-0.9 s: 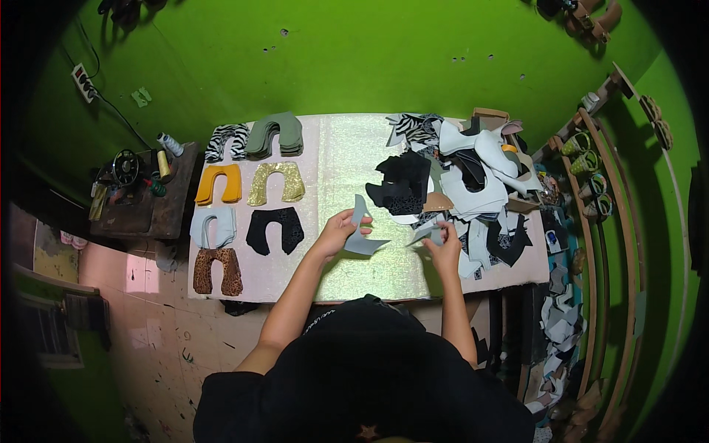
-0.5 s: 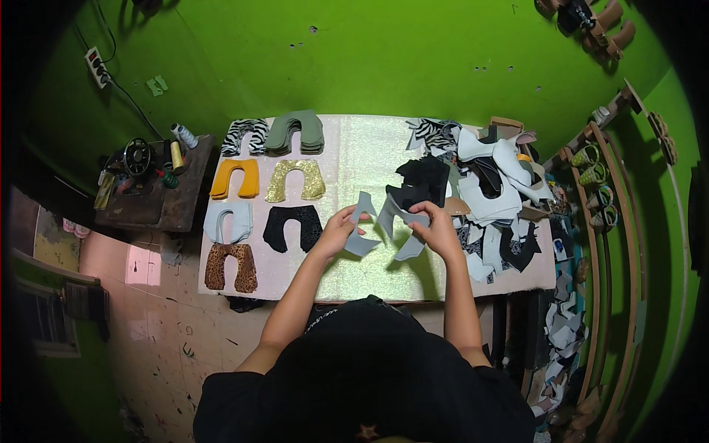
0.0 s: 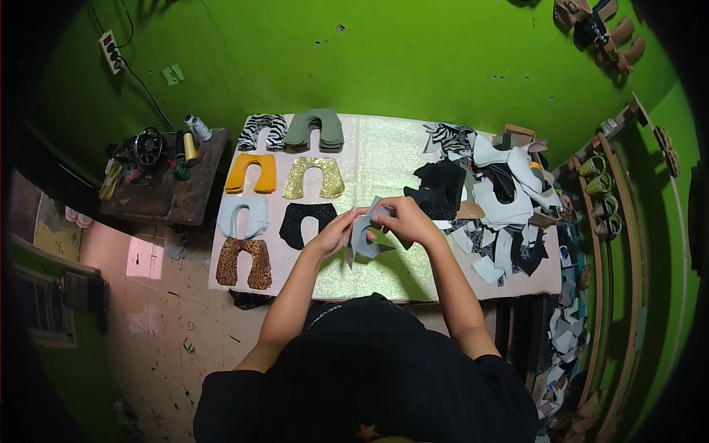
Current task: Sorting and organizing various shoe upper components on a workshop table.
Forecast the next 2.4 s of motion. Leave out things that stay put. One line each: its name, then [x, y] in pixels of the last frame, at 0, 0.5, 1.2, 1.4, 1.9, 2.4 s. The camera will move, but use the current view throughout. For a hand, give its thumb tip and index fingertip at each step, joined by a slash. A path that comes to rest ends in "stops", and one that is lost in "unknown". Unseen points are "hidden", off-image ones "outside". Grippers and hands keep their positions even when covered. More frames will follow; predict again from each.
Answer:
grey U-shaped shoe upper piece: [367, 246] [346, 233] [323, 236] [324, 231] [322, 230] [300, 216]
grey U-shaped shoe upper piece: [361, 225] [354, 221] [323, 233] [325, 229] [322, 229] [302, 217]
left hand: [356, 211]/[374, 212] [351, 238]/[362, 219] [328, 221]/[335, 208] [321, 215]/[325, 203] [315, 217]/[316, 208] [289, 219]/[300, 218]
right hand: [376, 220]/[374, 216] [356, 224]/[357, 215] [341, 230]/[350, 231] [331, 261]/[340, 240] [332, 258]/[337, 220] [312, 222]/[308, 215]

